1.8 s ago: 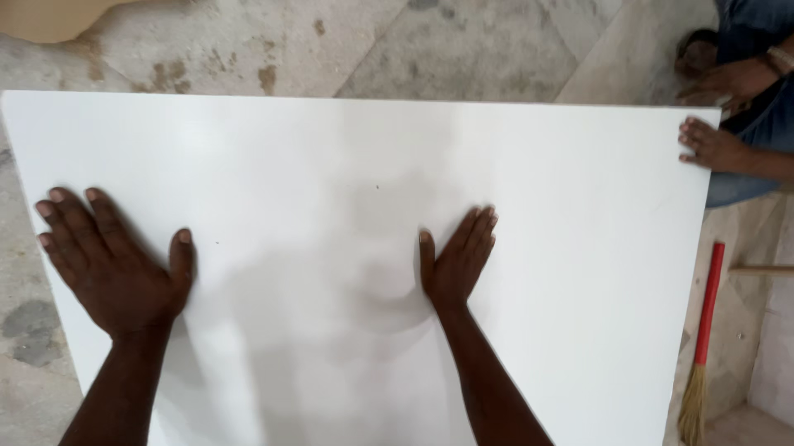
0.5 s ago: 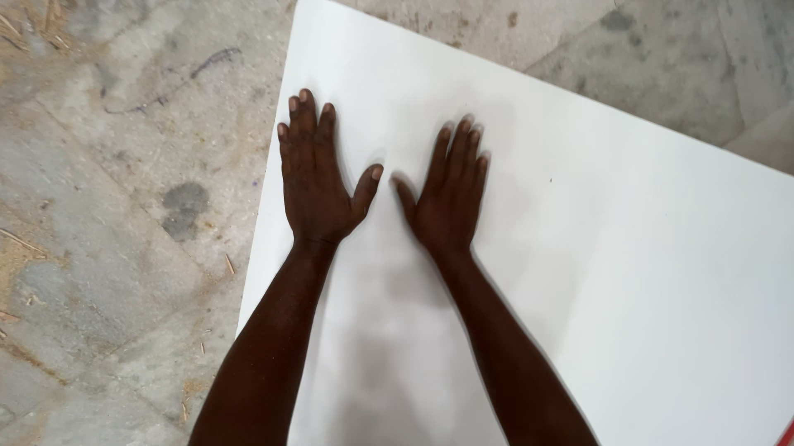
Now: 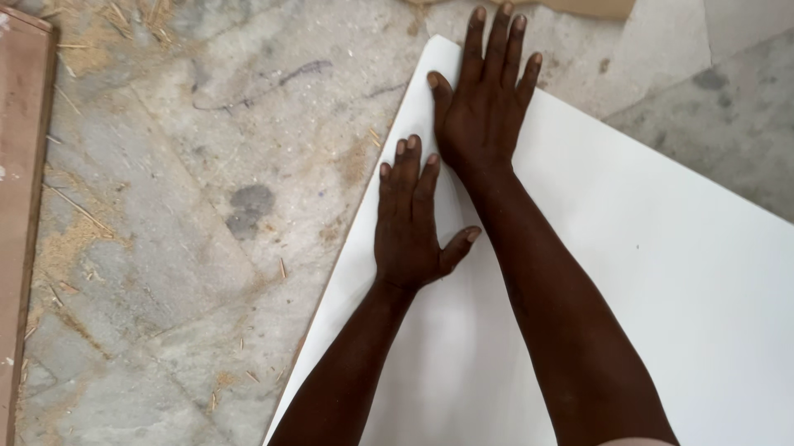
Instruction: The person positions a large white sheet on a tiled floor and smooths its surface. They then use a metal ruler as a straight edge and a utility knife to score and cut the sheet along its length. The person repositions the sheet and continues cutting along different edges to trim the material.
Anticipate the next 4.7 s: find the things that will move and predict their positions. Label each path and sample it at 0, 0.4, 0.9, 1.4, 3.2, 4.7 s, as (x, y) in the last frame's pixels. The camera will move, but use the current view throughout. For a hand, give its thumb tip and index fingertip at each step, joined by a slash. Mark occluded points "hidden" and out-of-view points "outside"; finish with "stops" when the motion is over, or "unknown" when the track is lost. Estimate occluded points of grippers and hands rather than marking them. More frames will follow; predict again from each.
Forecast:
left hand: (480, 227)/(428, 157) (465, 200)/(426, 145) (508, 126)/(463, 54) (522, 105)/(498, 27) (430, 280)/(392, 227) (343, 413)/(311, 379)
right hand: (431, 74)/(482, 14) (482, 178)/(536, 138) (493, 216)/(548, 184) (493, 219)/(546, 187) (470, 246)/(521, 208) outside/(428, 435)

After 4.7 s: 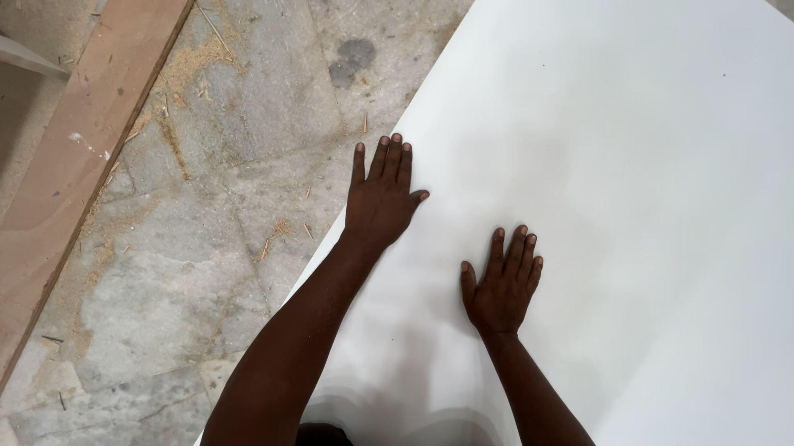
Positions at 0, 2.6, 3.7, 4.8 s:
left hand: (426, 192)/(405, 144) (638, 331)/(628, 267) (745, 433)/(778, 390) (733, 429)/(764, 386)
right hand: (466, 261)/(503, 229) outside outside outside

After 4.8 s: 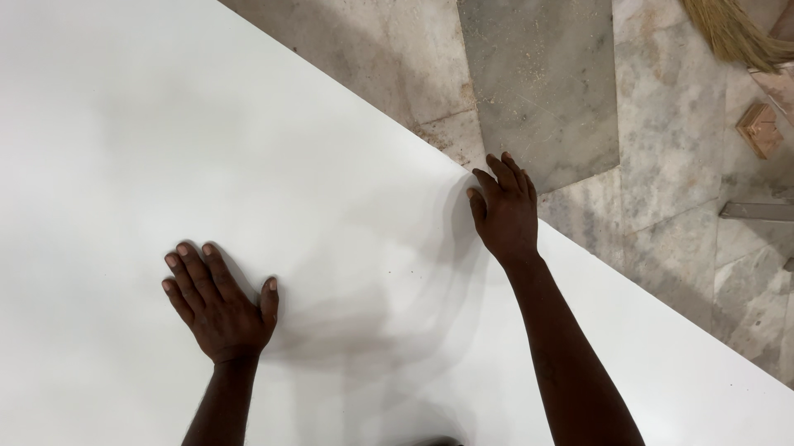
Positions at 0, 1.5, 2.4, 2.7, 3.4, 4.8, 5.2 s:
left hand: (270, 274)/(202, 245) (269, 273)/(201, 244) (291, 268)/(229, 239) (301, 267)/(241, 232) (93, 171)/outside outside outside
right hand: (473, 191)/(478, 172) (507, 197)/(500, 157) (256, 168)/(265, 122) (234, 144)/(258, 92) (246, 145)/(272, 95) (282, 141)/(302, 90) (324, 155)/(361, 105)

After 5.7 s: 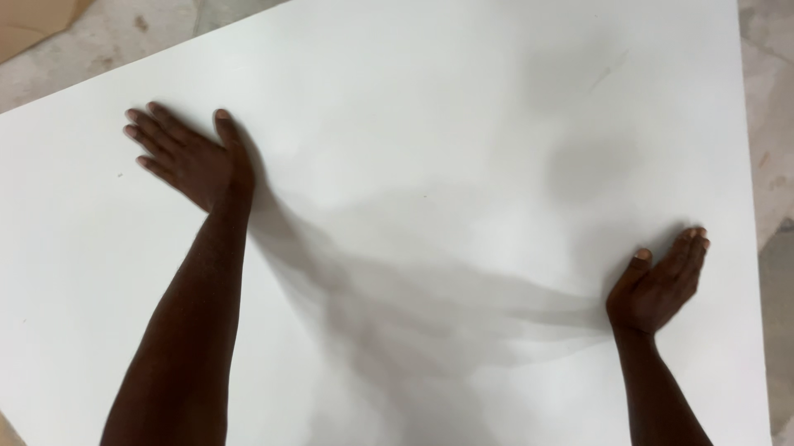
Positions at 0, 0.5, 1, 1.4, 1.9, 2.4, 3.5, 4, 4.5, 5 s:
large white laminate sheet: (409, 248) (409, 248) (409, 248) (409, 248) (409, 248) (409, 248) (409, 248) (424, 219) (437, 218) (440, 225)
left hand: (221, 110)/(146, 106) (235, 114)/(153, 114) (237, 120)/(153, 118) (242, 118)/(162, 116) (249, 119)/(169, 114) (244, 118)/(162, 113) (347, 79)/(305, 32) (443, 9)/outside stops
right hand: (649, 248)/(694, 230) (630, 238)/(689, 230) (345, 130)/(383, 62) (313, 133)/(346, 62) (279, 135)/(292, 69) (314, 162)/(319, 100) (549, 12)/outside outside outside outside

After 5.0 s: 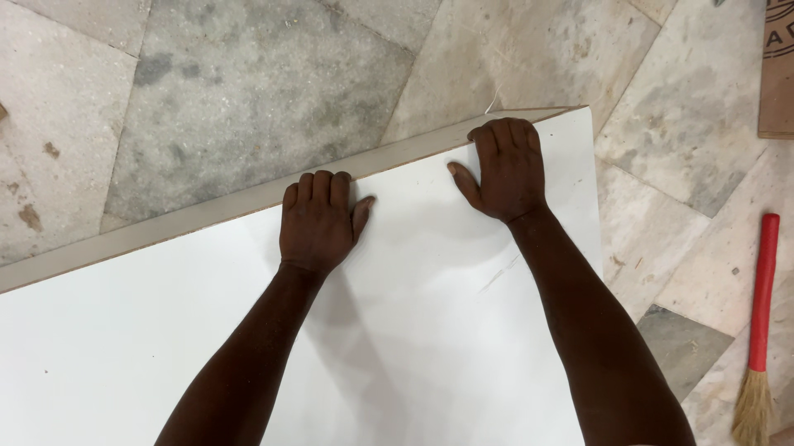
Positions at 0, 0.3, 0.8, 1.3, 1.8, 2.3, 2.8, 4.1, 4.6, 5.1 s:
large white laminate sheet: (378, 316) (381, 316) (382, 317) (381, 317) (337, 314) stops
left hand: (369, 199)/(342, 183) (368, 199)/(342, 184) (367, 199)/(342, 185) (368, 199)/(343, 184) (381, 196)/(354, 154) (296, 276)/(260, 220) (4, 395)/outside outside/(116, 432) unknown
right hand: (453, 162)/(474, 139) (453, 162)/(475, 139) (454, 163)/(474, 139) (454, 162)/(475, 139) (465, 161)/(504, 118) (368, 309)/(400, 275) (402, 295)/(428, 265) (194, 441)/(222, 418) outside/(122, 423) (183, 376)/(207, 363)

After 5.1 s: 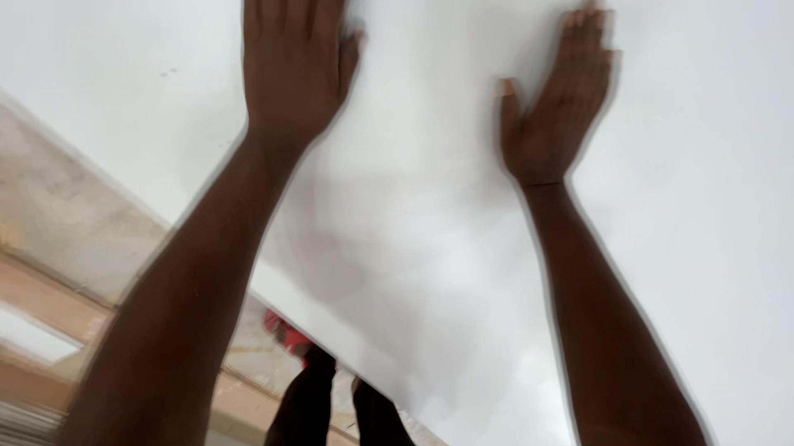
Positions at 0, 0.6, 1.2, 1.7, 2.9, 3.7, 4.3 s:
large white laminate sheet: (453, 186) (425, 197) (485, 117) (485, 117) (485, 117) (485, 117) (546, 63)
right hand: (504, 75)/(570, 18) (552, 119)/(597, 77) (533, 103)/(597, 55) outside outside outside outside

